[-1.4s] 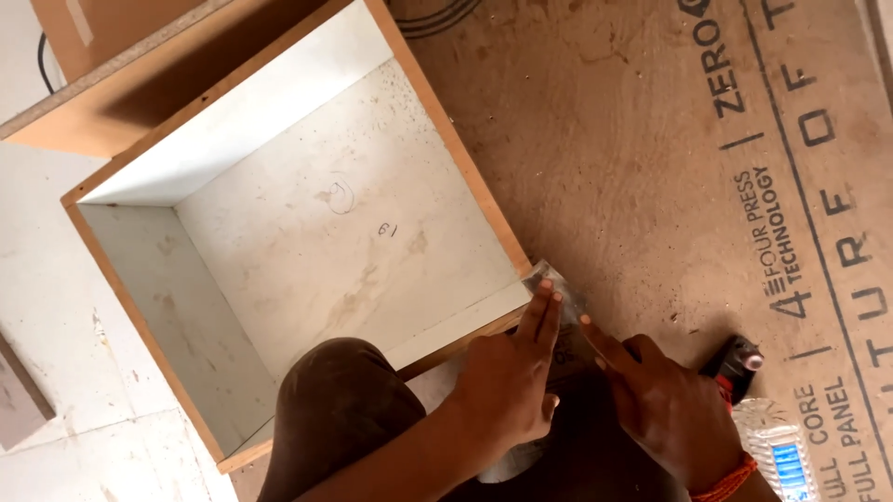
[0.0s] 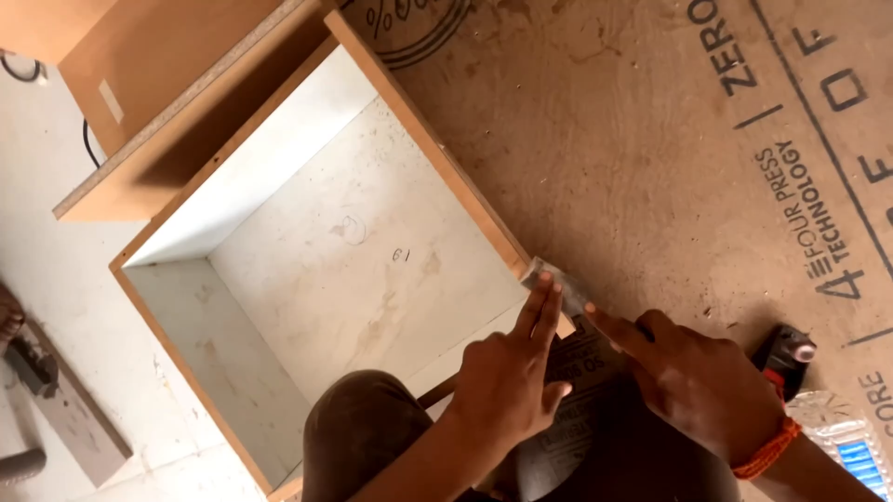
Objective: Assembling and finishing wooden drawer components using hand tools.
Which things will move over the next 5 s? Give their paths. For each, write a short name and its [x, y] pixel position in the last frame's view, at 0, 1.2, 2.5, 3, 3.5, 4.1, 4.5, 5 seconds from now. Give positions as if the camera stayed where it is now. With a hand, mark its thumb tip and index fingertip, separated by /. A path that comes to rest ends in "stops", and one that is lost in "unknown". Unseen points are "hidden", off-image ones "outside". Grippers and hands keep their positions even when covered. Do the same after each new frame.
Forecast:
flat steel chisel with dark handle: [575, 301] [576, 295] [566, 289] [541, 272] [539, 266] [539, 265] [535, 264] [546, 276]
left hand: [563, 397]/[544, 291] [568, 405]/[546, 280] [539, 395]/[540, 274] [523, 371]/[502, 254] [520, 369]/[499, 247] [514, 366]/[508, 243] [511, 370]/[503, 243] [530, 391]/[514, 258]
right hand: [634, 365]/[585, 299] [636, 353]/[587, 295] [618, 341]/[576, 285] [591, 328]/[551, 275] [592, 323]/[548, 265] [592, 329]/[553, 273] [595, 332]/[551, 268] [599, 331]/[549, 273]

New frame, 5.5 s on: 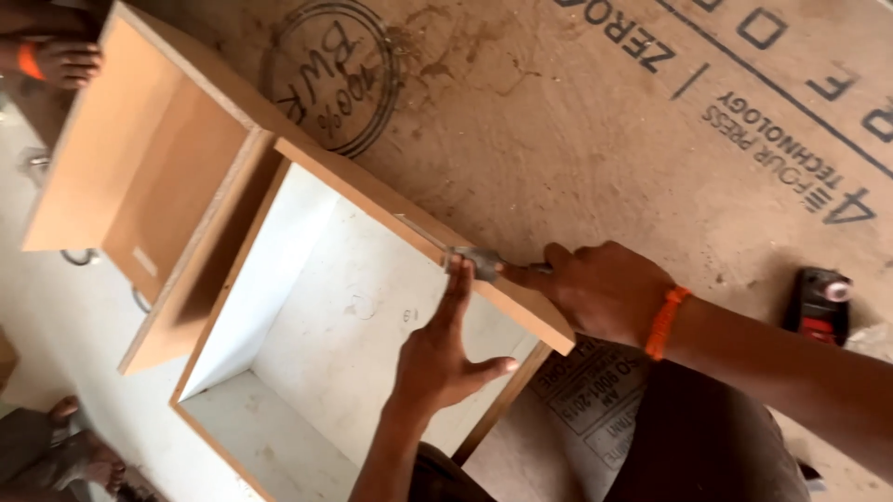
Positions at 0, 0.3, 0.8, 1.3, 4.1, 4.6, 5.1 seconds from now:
flat steel chisel with dark handle: [493, 266] [486, 263] [484, 258] [491, 256] hidden [628, 354] [573, 357]
left hand: [519, 367]/[455, 260] [512, 361]/[448, 255] [508, 361]/[449, 255] [510, 359]/[459, 251] [536, 354]/[534, 336] [526, 337]/[521, 321] [527, 324]/[504, 277]

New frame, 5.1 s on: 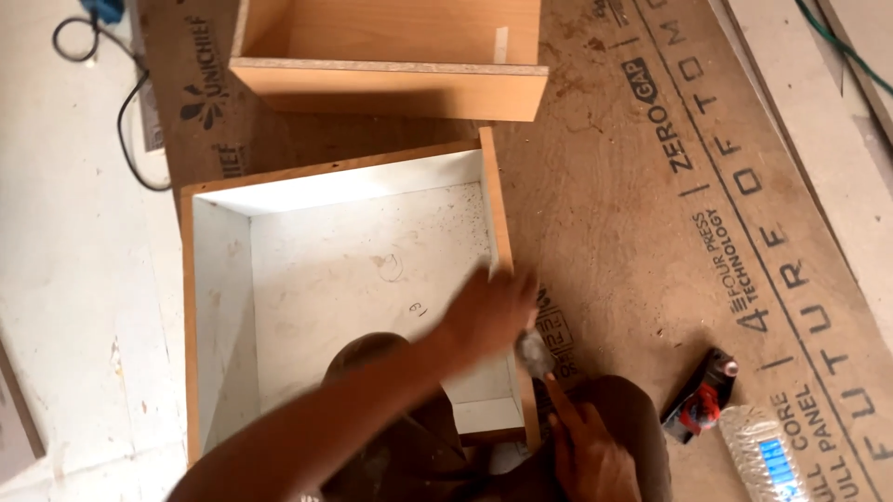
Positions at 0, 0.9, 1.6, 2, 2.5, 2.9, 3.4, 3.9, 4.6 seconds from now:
flat steel chisel with dark handle: [543, 367] [544, 329] [549, 341] [547, 330] [539, 306] [542, 315] [543, 319] [540, 289] [534, 271]
left hand: [530, 319]/[531, 275] [502, 405]/[527, 319] [504, 412]/[536, 325] [503, 410]/[535, 318] [504, 389]/[529, 297] [505, 389]/[530, 295] [504, 392]/[530, 297] [503, 373]/[524, 279] [510, 357]/[521, 263]
right hand: [557, 421]/[553, 372] [552, 390]/[549, 336] [557, 397]/[552, 344] [558, 394]/[551, 335] [554, 377]/[549, 319] [552, 380]/[547, 325] [557, 375]/[551, 324] [558, 350]/[549, 303] [562, 334]/[546, 282]

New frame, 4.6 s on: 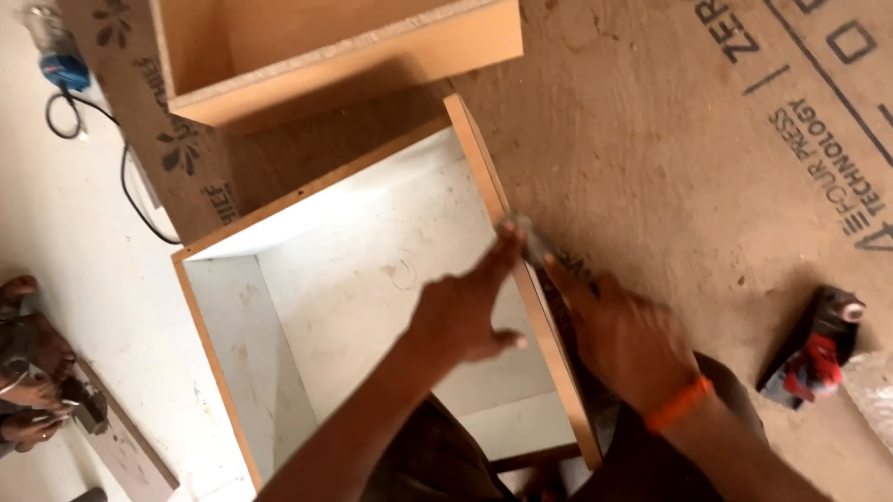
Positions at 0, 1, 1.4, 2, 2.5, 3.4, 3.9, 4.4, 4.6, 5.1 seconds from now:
flat steel chisel with dark handle: [540, 252] [551, 288] [547, 283] [543, 262] [539, 253] [536, 250] [536, 231] [540, 239] [525, 215] [536, 224]
left hand: [528, 365]/[522, 246] [521, 378]/[517, 257] [511, 372]/[524, 251] [503, 354]/[517, 240] [501, 352]/[512, 235] [510, 335]/[507, 217] [509, 339]/[512, 222] [506, 330]/[505, 213] [502, 310]/[498, 200] [506, 312]/[504, 201]
right hand: [588, 322]/[558, 262] [583, 346]/[558, 287] [570, 342]/[557, 282] [565, 324]/[558, 266] [565, 313]/[552, 256] [573, 293]/[548, 242] [579, 290]/[554, 240] [578, 289]/[551, 235] [570, 272]/[544, 222] [569, 263]/[545, 216]

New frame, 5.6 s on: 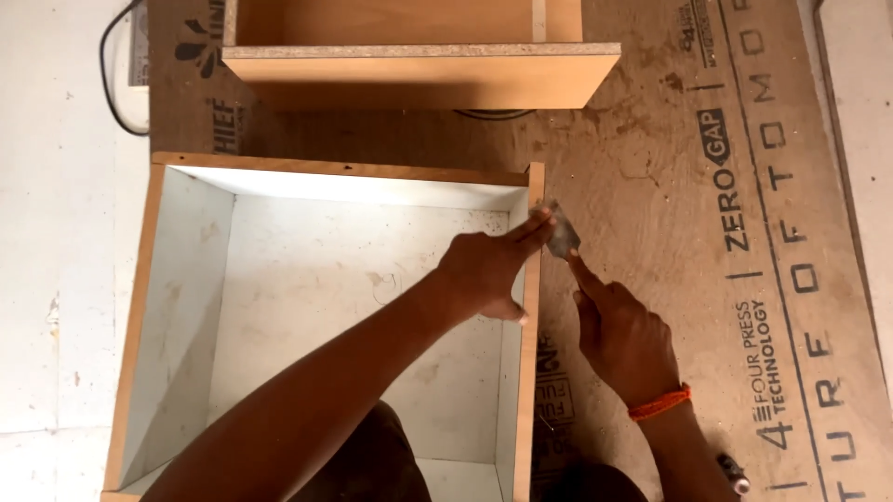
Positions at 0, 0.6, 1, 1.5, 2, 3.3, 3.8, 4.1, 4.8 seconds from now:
flat steel chisel with dark handle: [567, 244] [569, 222] [571, 224] [557, 256] [552, 251] [577, 219] [584, 239] [579, 234] [569, 211]
left hand: [511, 325]/[549, 224] [514, 295]/[545, 190] [520, 305]/[549, 202] [479, 316]/[547, 234] [491, 295]/[542, 212] [492, 283]/[540, 191] [493, 264]/[544, 166] [494, 267]/[548, 170] [487, 280]/[545, 188]
right hand: [586, 304]/[578, 260] [584, 282]/[576, 239] [587, 287]/[581, 241] [551, 320]/[562, 264] [563, 304]/[565, 255] [577, 271]/[571, 223] [578, 281]/[568, 233] [575, 279]/[568, 231] [563, 273]/[562, 224]

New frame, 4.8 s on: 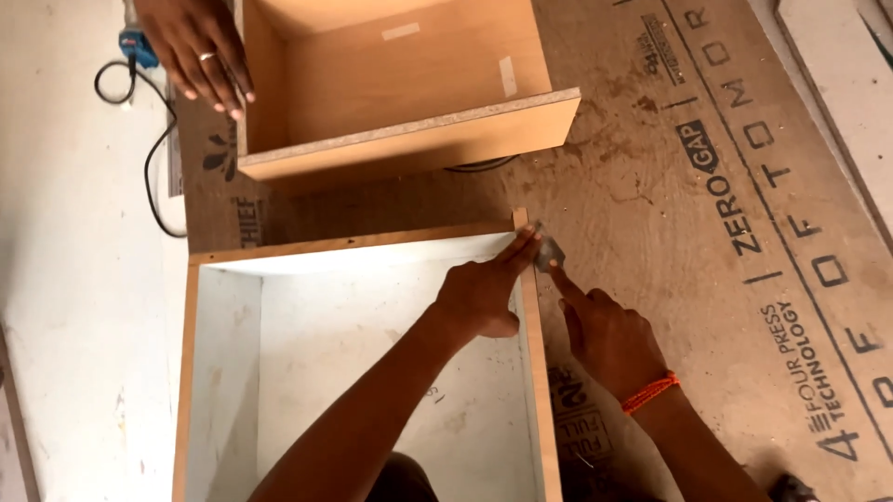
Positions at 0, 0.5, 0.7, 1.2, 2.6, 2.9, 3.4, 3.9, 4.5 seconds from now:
flat steel chisel with dark handle: [551, 258] [543, 251] [556, 259] [566, 273] [434, 35] [375, 16] outside outside outside
left hand: [495, 331]/[534, 238] [508, 329]/[533, 232] [505, 341]/[540, 244] [507, 332]/[535, 236] [513, 200]/[503, 226] [508, 195]/[496, 219] [475, 189]/[461, 197] [525, 266]/[507, 265] [568, 301]/[558, 296]
right hand: [566, 314]/[556, 268] [571, 302]/[559, 257] [575, 308]/[562, 262] [576, 311]/[559, 265] [448, 54]/[441, 54] [411, 10]/[422, 2] unknown

